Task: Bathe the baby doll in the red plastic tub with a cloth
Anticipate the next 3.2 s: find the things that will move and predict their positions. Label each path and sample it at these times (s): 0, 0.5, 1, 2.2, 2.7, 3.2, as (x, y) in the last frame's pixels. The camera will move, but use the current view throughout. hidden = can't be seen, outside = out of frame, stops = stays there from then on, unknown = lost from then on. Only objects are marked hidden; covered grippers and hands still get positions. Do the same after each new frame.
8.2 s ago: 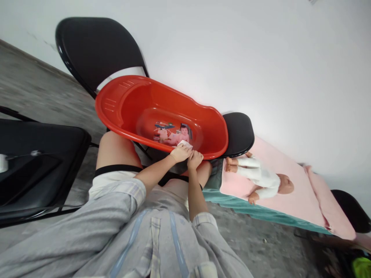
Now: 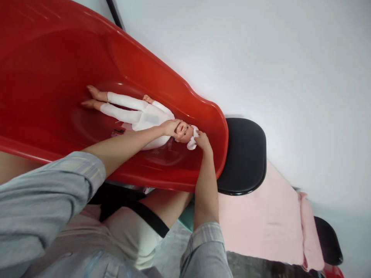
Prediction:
small pale pink washcloth: hidden (191, 137) (187, 145) (196, 146) (194, 145) (192, 145)

